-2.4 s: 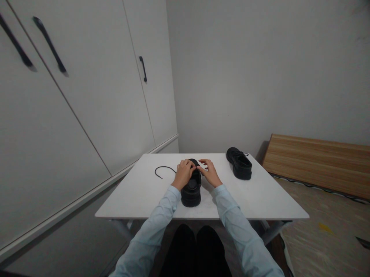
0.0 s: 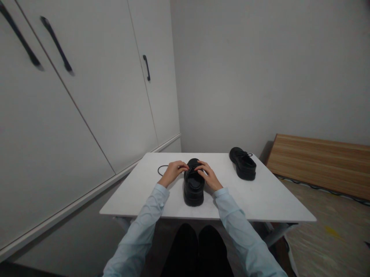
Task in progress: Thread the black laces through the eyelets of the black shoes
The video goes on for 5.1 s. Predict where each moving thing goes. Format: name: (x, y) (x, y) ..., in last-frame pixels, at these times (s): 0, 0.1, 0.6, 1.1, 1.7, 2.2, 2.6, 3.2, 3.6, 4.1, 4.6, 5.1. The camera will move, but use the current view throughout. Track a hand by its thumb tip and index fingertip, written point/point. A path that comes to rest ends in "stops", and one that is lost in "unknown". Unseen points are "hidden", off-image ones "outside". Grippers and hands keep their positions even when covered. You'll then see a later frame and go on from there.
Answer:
left hand: (188, 169)/(189, 169) (188, 169)/(189, 169) (189, 167)/(189, 169) (189, 167)/(189, 168) (188, 169)/(190, 168) (190, 168)/(193, 166) (182, 161)/(183, 159) (192, 173)/(192, 163) (191, 173)/(193, 165) (192, 173)/(193, 165) (166, 171)/(168, 168) (164, 178)/(166, 175)
right hand: (198, 170)/(195, 170) (197, 170)/(195, 170) (193, 171)/(192, 170) (193, 172)/(191, 170) (192, 171)/(191, 169) (191, 171)/(190, 170) (193, 168)/(193, 170) (204, 164)/(202, 164) (209, 163)/(208, 165) (206, 164)/(206, 168) (209, 165)/(208, 164) (210, 165)/(210, 163)

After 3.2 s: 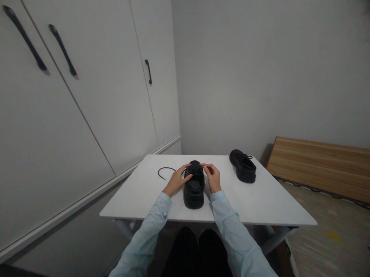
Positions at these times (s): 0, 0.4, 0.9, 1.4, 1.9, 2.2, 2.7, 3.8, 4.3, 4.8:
black shoelace: (188, 170) (191, 170) (190, 171) (184, 172) (184, 172) (184, 173) (183, 172) (198, 167) (199, 167) (202, 163)
left hand: (192, 175)/(192, 165) (191, 176)/(194, 168) (192, 176)/(194, 168) (167, 174)/(168, 170) (164, 180)/(166, 178) (165, 178)/(166, 179) (163, 177)/(164, 177) (198, 163)/(202, 158) (201, 163)/(201, 157) (200, 166)/(200, 166)
right hand: (204, 166)/(202, 167) (209, 165)/(208, 168) (206, 167)/(206, 170) (209, 168)/(208, 167) (210, 168)/(210, 166) (210, 168)/(211, 167) (210, 169)/(209, 169) (205, 164)/(203, 166) (199, 165)/(202, 166) (208, 163)/(212, 166)

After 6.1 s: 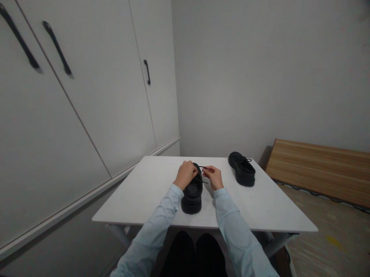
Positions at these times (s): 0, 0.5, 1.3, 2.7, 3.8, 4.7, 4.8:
black shoelace: (199, 168) (199, 169) (199, 169) (195, 168) (184, 167) (182, 176) (182, 176)
left hand: (196, 172)/(197, 173) (197, 172)/(197, 172) (195, 170)/(194, 171) (190, 160)/(189, 161) (168, 145)/(165, 143) (180, 166)/(182, 167) (182, 168)/(185, 169)
right hand: (202, 169)/(204, 169) (200, 170)/(202, 172) (201, 170)/(202, 171) (209, 165)/(204, 165) (196, 177)/(197, 165) (197, 172)/(194, 173) (197, 172)/(194, 173)

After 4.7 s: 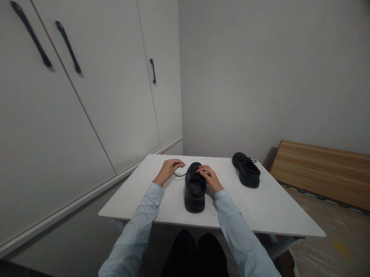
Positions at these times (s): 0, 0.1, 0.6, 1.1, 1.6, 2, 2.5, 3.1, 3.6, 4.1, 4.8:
black shoelace: (185, 175) (185, 175) (188, 172) (189, 171) (190, 171) (191, 171) (193, 171) (201, 164) (206, 165) (205, 169) (202, 170)
left hand: (183, 165)/(185, 166) (185, 166)/(188, 167) (187, 171)/(190, 170) (187, 172)/(189, 171) (189, 173)/(191, 172) (189, 173)/(192, 171) (193, 174)/(192, 168) (195, 179)/(193, 168) (194, 178)/(193, 168) (195, 178)/(194, 167) (198, 173)/(199, 173)
right hand: (200, 171)/(197, 172) (200, 171)/(196, 172) (199, 170)/(195, 173) (198, 170)/(194, 172) (193, 171)/(194, 175) (194, 173)/(193, 175) (196, 170)/(195, 172) (212, 151)/(213, 154) (231, 151)/(230, 155) (219, 162)/(219, 163) (204, 170)/(205, 173)

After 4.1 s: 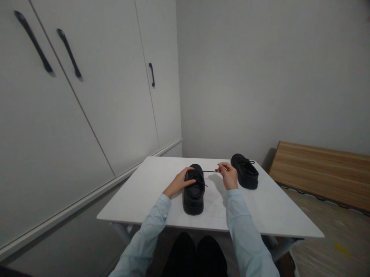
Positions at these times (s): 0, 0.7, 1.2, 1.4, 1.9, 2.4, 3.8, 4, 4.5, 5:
black shoelace: (205, 172) (203, 173) (203, 174) (203, 174) (202, 174) (202, 174) (194, 175) stops
left hand: (196, 181)/(195, 170) (199, 176)/(199, 175) (201, 177)/(201, 176) (201, 177)/(201, 176) (201, 177)/(202, 176) (198, 175)/(199, 176) (187, 168)/(187, 169) (187, 163)/(188, 164) (195, 168)/(192, 170) (194, 170)/(193, 171)
right hand: (219, 164)/(219, 165) (204, 173)/(206, 175) (203, 173)/(205, 176) (203, 173)/(204, 176) (202, 173)/(203, 176) (200, 179)/(203, 166) (201, 180)/(202, 169) (204, 173)/(202, 169) (202, 168)/(203, 170) (199, 171)/(201, 172)

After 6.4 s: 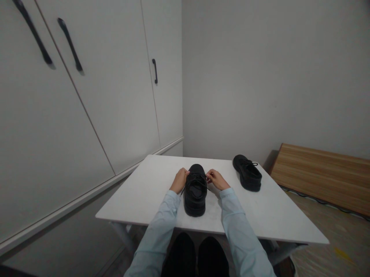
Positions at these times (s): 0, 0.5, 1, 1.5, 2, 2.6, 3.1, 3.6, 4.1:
left hand: (188, 172)/(187, 175) (191, 170)/(191, 170) (195, 172)/(195, 173) (191, 170)/(191, 173) (195, 172)/(195, 171) (191, 171)/(191, 173) (188, 172)/(188, 175) (189, 172)/(187, 176) (190, 170)/(190, 170)

